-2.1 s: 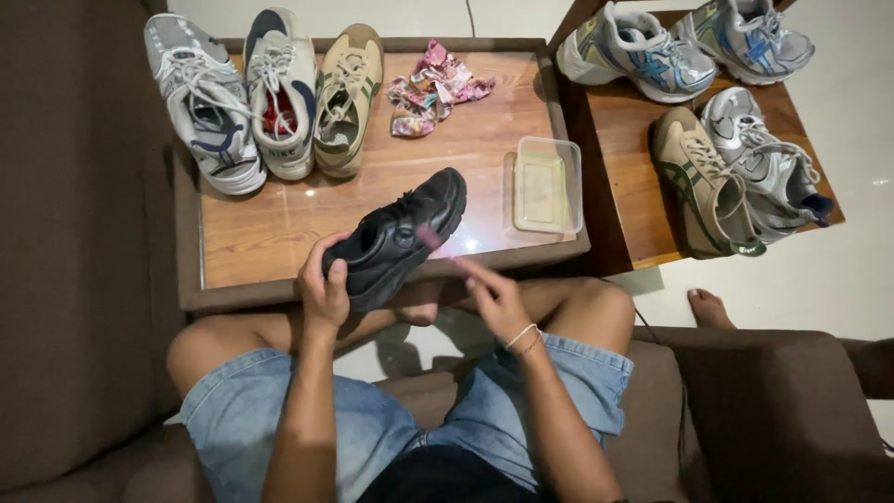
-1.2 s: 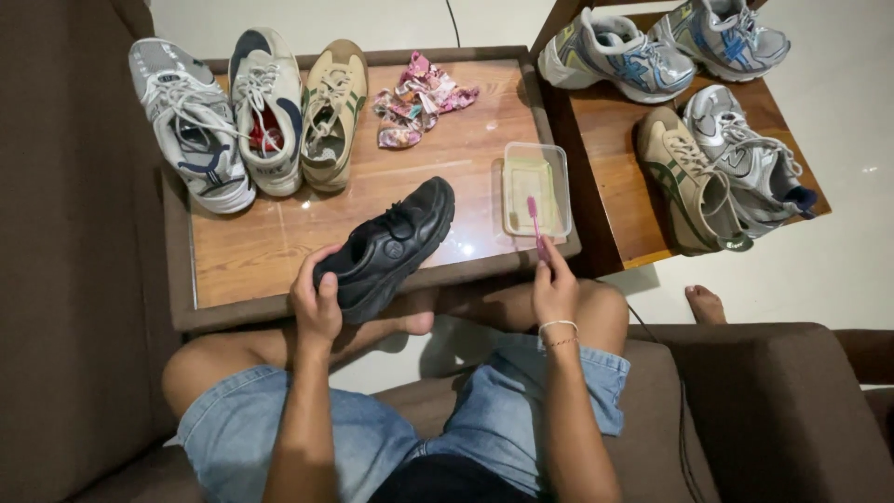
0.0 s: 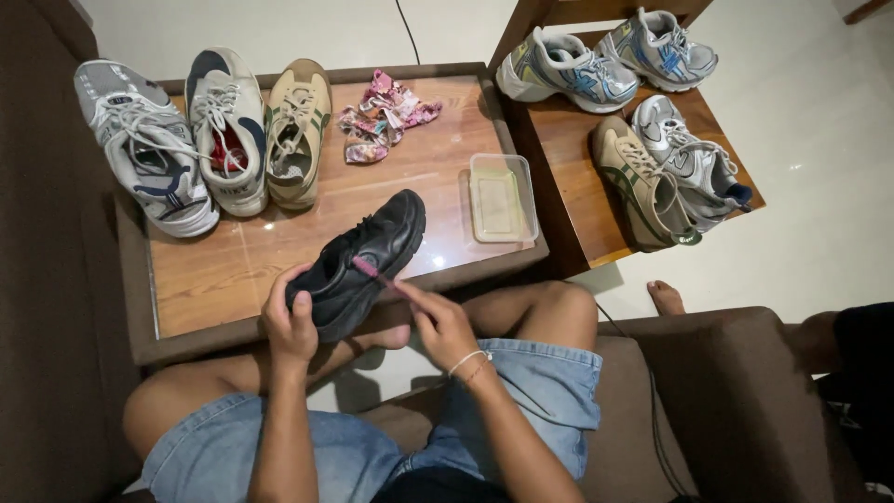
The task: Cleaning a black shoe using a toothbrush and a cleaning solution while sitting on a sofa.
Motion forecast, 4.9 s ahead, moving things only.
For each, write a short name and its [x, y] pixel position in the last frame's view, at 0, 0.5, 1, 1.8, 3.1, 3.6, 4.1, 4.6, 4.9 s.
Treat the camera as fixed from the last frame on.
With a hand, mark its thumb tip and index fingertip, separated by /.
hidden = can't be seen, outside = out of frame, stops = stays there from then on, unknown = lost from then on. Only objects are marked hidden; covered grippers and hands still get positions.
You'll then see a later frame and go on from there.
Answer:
pink toothbrush: [390, 285] [416, 259] [395, 290] [499, 241] [435, 249] [402, 280] [428, 263] [497, 236] [505, 236]
right hand: [415, 311]/[394, 282] [434, 292]/[421, 263] [420, 310]/[403, 289] [503, 270]/[505, 246] [454, 278]/[447, 258] [427, 300]/[415, 281] [442, 287]/[432, 268] [503, 269]/[505, 242] [507, 269]/[512, 242]

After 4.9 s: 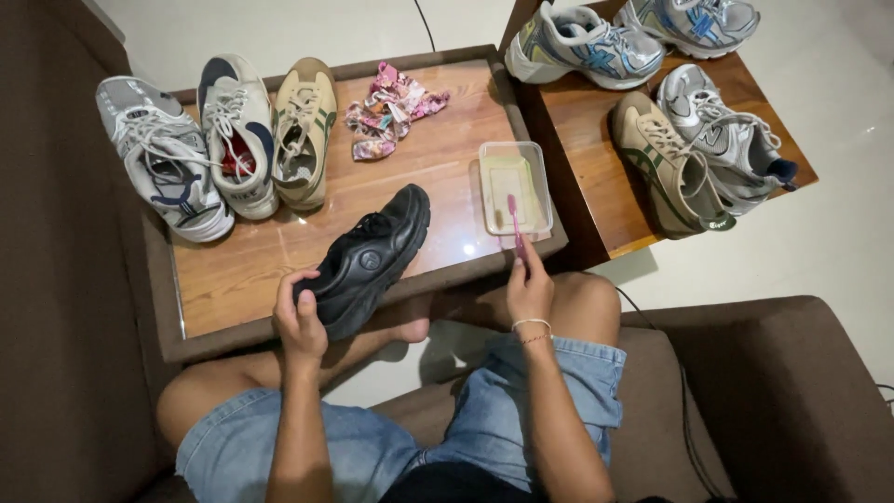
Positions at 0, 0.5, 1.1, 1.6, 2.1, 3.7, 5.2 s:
black shoe: [365, 260] [368, 261] [367, 261] [367, 261] [364, 259] [364, 243] [378, 247]
pink toothbrush: [517, 229] [429, 251] [395, 290] [420, 263] [401, 284] [510, 224] [412, 275]
left hand: [303, 288]/[314, 274] [307, 284]/[316, 272] [306, 286]/[314, 271] [306, 289]/[315, 274] [308, 281]/[310, 291] unknown
right hand: [520, 264]/[524, 235] [451, 287]/[437, 259] [427, 314]/[407, 291] [439, 295]/[427, 270] [427, 307]/[410, 284] [517, 255]/[516, 227] [443, 303]/[425, 276]

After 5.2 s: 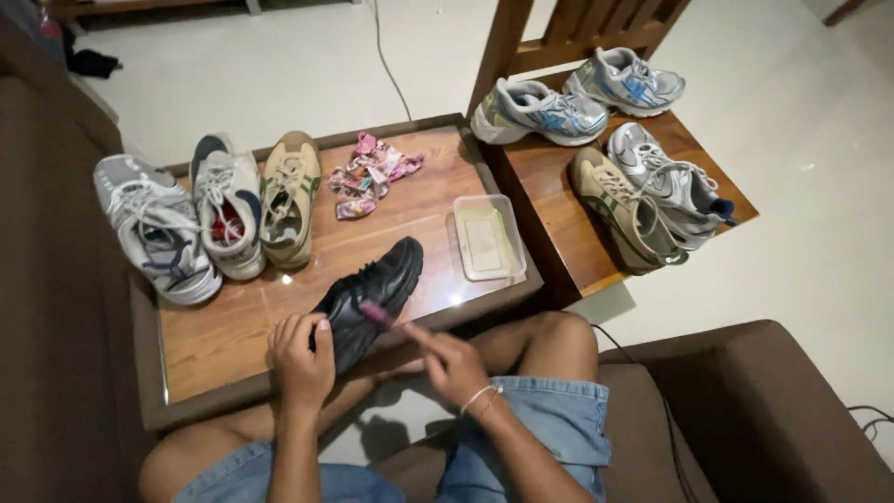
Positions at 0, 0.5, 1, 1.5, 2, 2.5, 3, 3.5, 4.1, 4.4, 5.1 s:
pink toothbrush: [397, 326] [424, 301] [383, 338] [427, 292] [386, 343] [428, 294] [367, 360] [416, 312] [422, 307] [386, 327] [393, 344]
left hand: [323, 321]/[326, 326] [339, 347]/[310, 320] [323, 338]/[306, 316] [318, 335]/[294, 312] [311, 332]/[301, 311] [312, 334]/[303, 313] [298, 336]/[301, 311] stops
right hand: [428, 352]/[409, 326] [440, 333]/[426, 306] [418, 358]/[399, 334] [441, 330]/[428, 308] [422, 356]/[401, 338] [444, 333]/[429, 308] [405, 366]/[380, 348] [439, 341]/[419, 318] [443, 338]/[424, 315] [414, 357]/[394, 337] [430, 355]/[410, 339]

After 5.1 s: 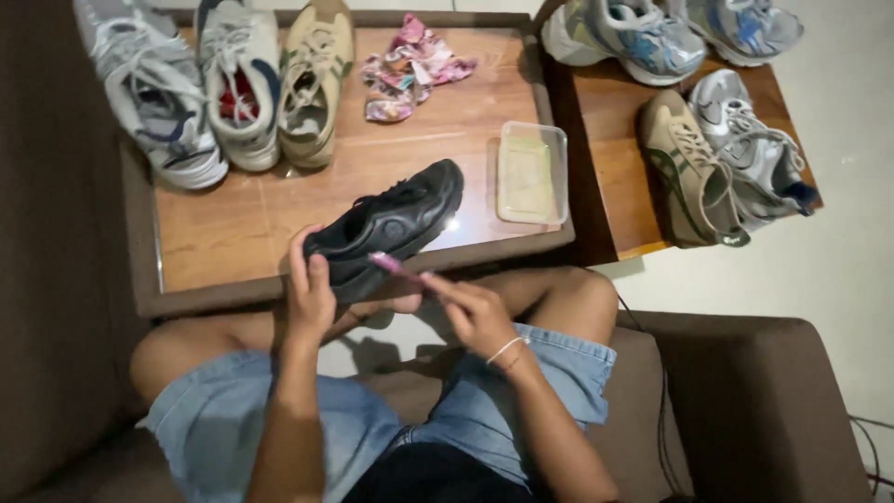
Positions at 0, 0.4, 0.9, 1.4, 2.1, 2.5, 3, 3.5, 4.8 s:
pink toothbrush: [411, 275] [545, 213] [483, 228] [450, 251] [434, 250] [470, 233] [429, 262] [432, 249] [414, 271]
left hand: [313, 250]/[317, 224] [359, 266]/[328, 228] [375, 271]/[348, 229] [362, 266]/[339, 231] [342, 248]/[334, 239] stops
right hand: [448, 294]/[431, 274] [549, 251]/[552, 215] [492, 266]/[485, 234] [473, 277]/[460, 249] [456, 281]/[444, 254] [474, 272]/[465, 247] [450, 288]/[436, 269] [453, 278]/[442, 255] [443, 288]/[430, 266]

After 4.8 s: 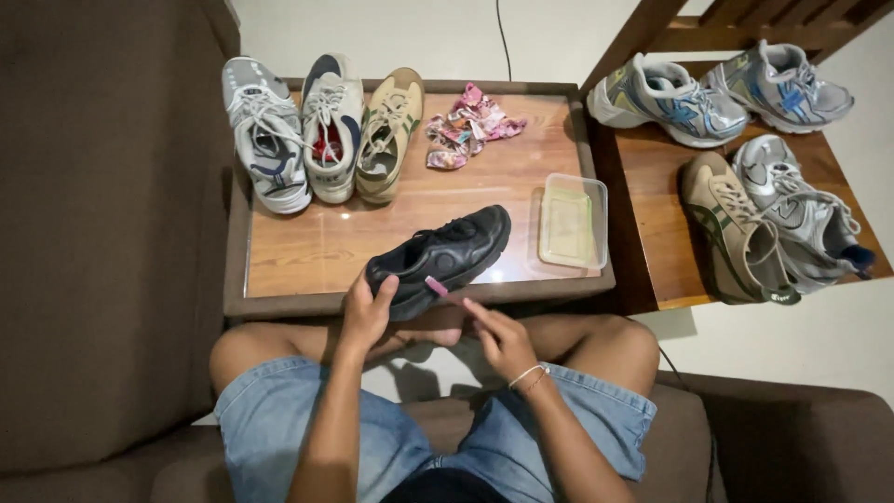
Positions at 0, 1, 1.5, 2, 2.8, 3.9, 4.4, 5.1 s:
pink toothbrush: [455, 299] [484, 282] [581, 255] [583, 260] [490, 279] [453, 304] [496, 270] [485, 283]
left hand: [394, 272]/[390, 266] [392, 272]/[386, 264] [393, 274]/[386, 263] [393, 273]/[388, 263] [395, 271]/[388, 262] [391, 270]/[387, 264] [392, 272]/[386, 264] [379, 265]/[372, 241]
right hand: [481, 318]/[471, 295] [493, 309]/[487, 290] [574, 290]/[582, 263] [584, 300]/[585, 266] [507, 316]/[495, 287] [483, 331]/[467, 307] [501, 309]/[492, 284] [495, 315]/[485, 291]

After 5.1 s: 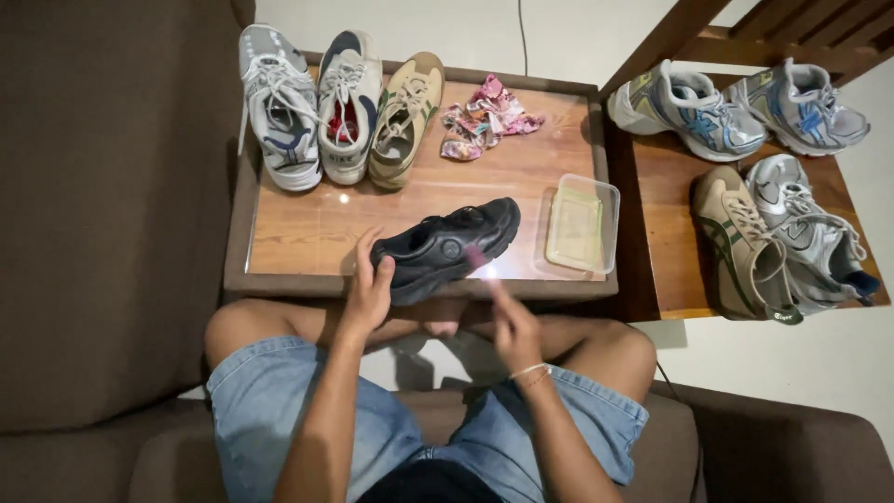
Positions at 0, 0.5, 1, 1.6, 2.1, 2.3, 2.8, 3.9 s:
pink toothbrush: [490, 278] [472, 285] [465, 285] [482, 275] [465, 285] [461, 290] [486, 272] [457, 286]
left hand: [387, 251]/[380, 227] [371, 251]/[384, 238] [369, 239]/[385, 227] [362, 238]/[382, 228] [361, 238]/[381, 228] [360, 237]/[381, 227] [360, 238]/[382, 234] [365, 243]/[383, 235]
right hand: [497, 311]/[489, 286] [486, 313]/[475, 290] [483, 316]/[470, 293] [492, 310]/[482, 286] [486, 318]/[475, 293] [486, 317]/[473, 294] [493, 308]/[483, 284] [479, 310]/[471, 289]

